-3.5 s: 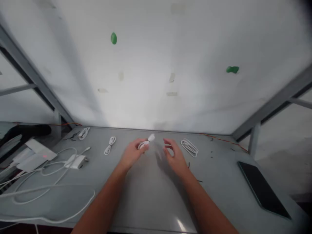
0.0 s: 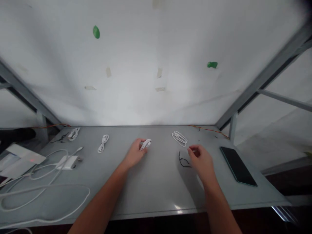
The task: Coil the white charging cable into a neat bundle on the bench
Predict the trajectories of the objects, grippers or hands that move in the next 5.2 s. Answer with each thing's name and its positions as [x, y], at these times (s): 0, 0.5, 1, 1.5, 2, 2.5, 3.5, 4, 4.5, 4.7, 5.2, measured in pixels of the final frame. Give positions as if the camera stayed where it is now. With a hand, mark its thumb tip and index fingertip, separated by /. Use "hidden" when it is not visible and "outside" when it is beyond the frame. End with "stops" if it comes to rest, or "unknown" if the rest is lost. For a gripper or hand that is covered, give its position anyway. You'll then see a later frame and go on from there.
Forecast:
white charging cable: [146, 144] [162, 136] [176, 134] stops
white charging cable: [103, 143] [103, 143] [123, 142] [145, 141] [146, 146] [145, 150] [146, 142] [143, 139] [141, 139] [140, 140] [148, 142]
black twist tie: [103, 143] [103, 143] [123, 142] [146, 141] [146, 145] [147, 148] [150, 142] [151, 140] [178, 155] stops
left hand: [147, 148]/[147, 142] [128, 140]/[120, 134] unknown
right hand: [184, 149]/[184, 149] [164, 134]/[163, 136] [158, 139]/[156, 139] [148, 143]/[147, 143] [150, 146]/[147, 147] [151, 149]/[149, 150] [153, 142]/[154, 140] [155, 143]/[152, 141] [187, 161]/[184, 159] [172, 145]/[171, 145] [147, 140]/[148, 140]

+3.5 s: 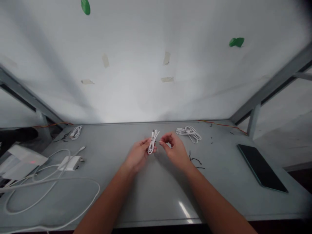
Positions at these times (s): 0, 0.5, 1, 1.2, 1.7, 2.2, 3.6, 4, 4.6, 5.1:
white charging cable: [153, 142] [149, 138] [147, 138] [146, 138] [155, 142] [153, 143] [146, 143] [146, 142] [153, 139] [155, 138]
black twist tie: [157, 142] [158, 140] [189, 155] stops
right hand: [161, 141]/[162, 139] [163, 142]/[159, 140] [199, 161]/[196, 159] [182, 144]/[180, 144] [154, 139]/[155, 138] [158, 138]/[161, 138] unknown

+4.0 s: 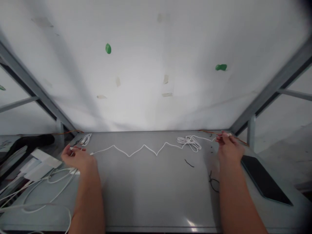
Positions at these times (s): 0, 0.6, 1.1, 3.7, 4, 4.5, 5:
white charging cable: [149, 149] [155, 146] [157, 145] [155, 151] [155, 148] [156, 152] [159, 154]
left hand: [75, 150]/[69, 147] [135, 139]/[136, 136] [134, 140]/[131, 141] [153, 141]/[159, 148] [156, 143]/[155, 148] [153, 142]/[155, 145] [161, 148]/[161, 147]
right hand: [222, 132]/[223, 135] [176, 138]/[177, 138] [182, 137]/[182, 136] [159, 146]/[158, 146] [163, 143]/[161, 142] [161, 148]/[159, 148] [161, 143]/[161, 149]

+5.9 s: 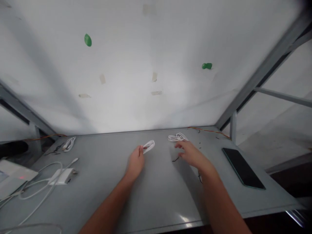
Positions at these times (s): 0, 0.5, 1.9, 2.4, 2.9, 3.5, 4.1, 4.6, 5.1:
white charging cable: [148, 146] hidden [146, 147] [144, 153] [143, 152] [142, 151] [148, 149] [146, 149] [144, 151]
black twist tie: [175, 159] [162, 145] hidden hidden hidden hidden hidden [147, 149] [145, 155]
right hand: [177, 153]/[173, 149] [166, 148]/[166, 149] [148, 152]/[144, 154] [150, 154]/[146, 155] [148, 155]/[143, 156] [148, 150]/[144, 152] [150, 147]/[150, 148] [149, 147]/[149, 149] [149, 150]/[146, 153]

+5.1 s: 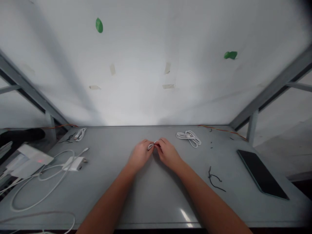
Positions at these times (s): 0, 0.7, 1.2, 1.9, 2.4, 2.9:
white charging cable: [152, 146] [150, 158] [148, 161] [146, 140] [149, 142] [149, 142]
black twist tie: [153, 149] [150, 158] [150, 160] [146, 140] [149, 142] [149, 142]
left hand: [153, 146]/[155, 146] [150, 158]/[152, 158] [149, 162]/[150, 161] [148, 142]/[145, 145] [138, 147]/[137, 138] [140, 147]/[141, 138]
right hand: [156, 145]/[154, 147] [154, 155]/[152, 158] [152, 159]/[151, 160] [158, 148]/[157, 140] [158, 146]/[158, 136] [158, 146]/[158, 137]

